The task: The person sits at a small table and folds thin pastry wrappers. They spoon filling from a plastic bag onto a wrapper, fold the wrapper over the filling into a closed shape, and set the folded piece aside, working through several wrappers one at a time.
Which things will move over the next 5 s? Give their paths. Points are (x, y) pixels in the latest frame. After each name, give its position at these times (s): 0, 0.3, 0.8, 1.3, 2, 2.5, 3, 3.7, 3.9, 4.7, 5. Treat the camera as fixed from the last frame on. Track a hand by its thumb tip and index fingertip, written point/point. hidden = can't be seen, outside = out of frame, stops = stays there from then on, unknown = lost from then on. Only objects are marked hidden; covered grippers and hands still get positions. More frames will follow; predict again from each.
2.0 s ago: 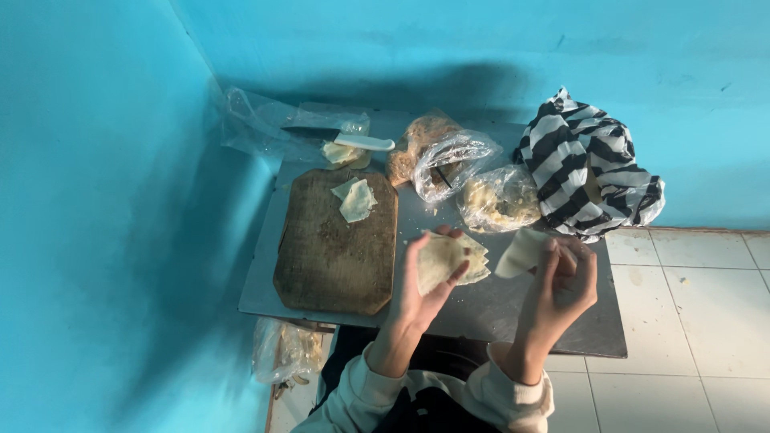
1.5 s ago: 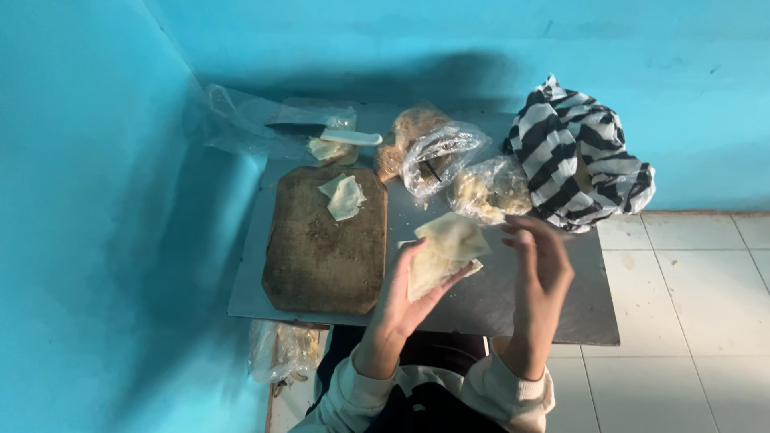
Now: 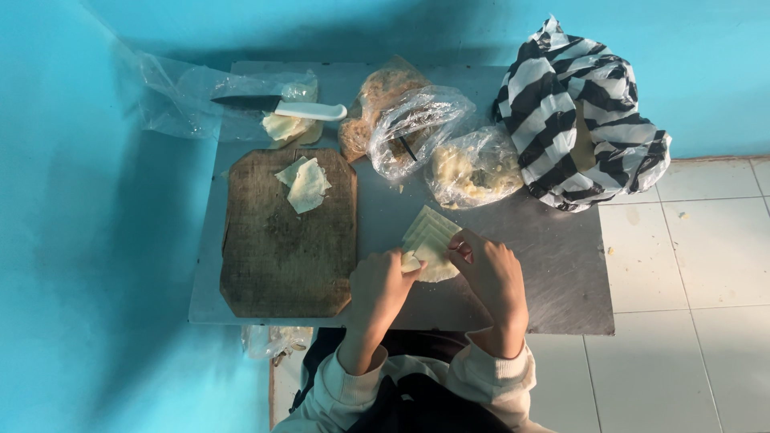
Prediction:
stack of pale pastry wrappers: (410, 261) (411, 262) (394, 255) (382, 234) (405, 248) (430, 241) (410, 252) (406, 260) (408, 260) (354, 235) (385, 241)
thin wedge-shaped pastry wrapper: hidden hidden hidden hidden (426, 221) (477, 228) (440, 257) (436, 264) stops
left hand: (427, 261)/(404, 265) (426, 262)/(402, 268) (420, 255)/(399, 259) (354, 211)/(392, 185) (382, 215)/(427, 200) (454, 251)/(457, 244) (429, 257)/(423, 259) (423, 263)/(411, 262) (424, 263)/(412, 263) (348, 221)/(371, 212) (360, 217)/(403, 199)
right hand: (451, 254)/(454, 245) (451, 253)/(455, 246) (447, 252)/(455, 243) (438, 258)/(444, 240) (457, 223)/(457, 214) (505, 212)/(505, 203) (458, 264)/(470, 267) (457, 274)/(470, 271) (458, 275)/(471, 271) (472, 254)/(484, 247) (449, 245)/(459, 232)

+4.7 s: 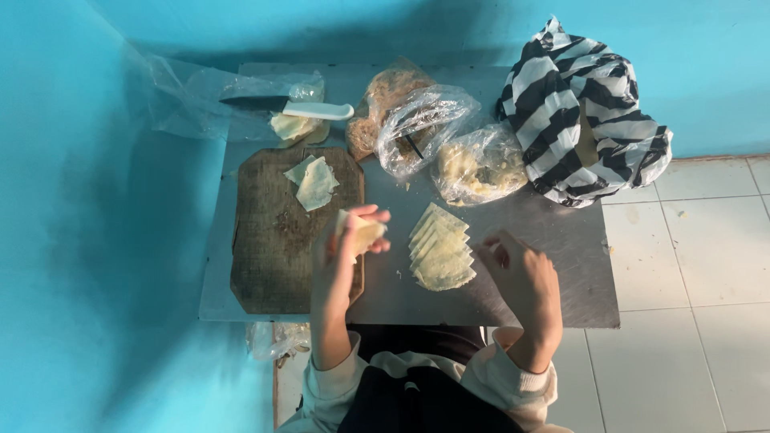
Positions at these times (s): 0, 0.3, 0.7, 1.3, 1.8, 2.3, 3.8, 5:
stack of pale pastry wrappers: (360, 233) (391, 239) (407, 237) (408, 231) (411, 226) (425, 234) (325, 245) (308, 239)
thin wedge-shaped pastry wrapper: hidden hidden hidden hidden hidden (455, 246) (476, 237) (443, 273)
left hand: (354, 220)/(376, 211) (365, 215)/(408, 198) (383, 218)/(420, 193) (383, 217)/(413, 186) (392, 217)/(416, 187) (448, 261)/(446, 198) (320, 227)/(311, 223) (436, 268)/(425, 267)
right hand: (476, 252)/(487, 245) (454, 243)/(464, 229) (410, 283)/(410, 257) (406, 273)/(406, 258) (412, 270)/(408, 250) (447, 247)/(445, 232) (501, 223)/(503, 220) (453, 273)/(461, 264)

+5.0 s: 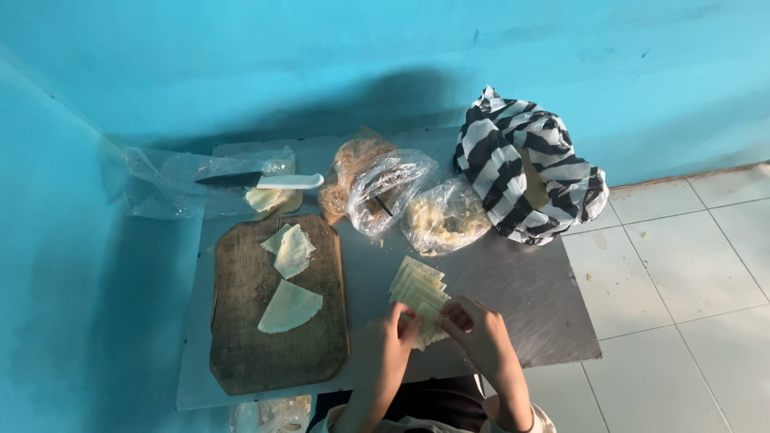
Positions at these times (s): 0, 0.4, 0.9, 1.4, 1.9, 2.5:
left hand: (421, 318)/(410, 319) (419, 319)/(407, 319) (416, 315)/(411, 307) (398, 288)/(387, 304) stops
right hand: (438, 321)/(445, 311) (437, 324)/(445, 309) (440, 317)/(437, 310) (443, 283)/(453, 285) stops

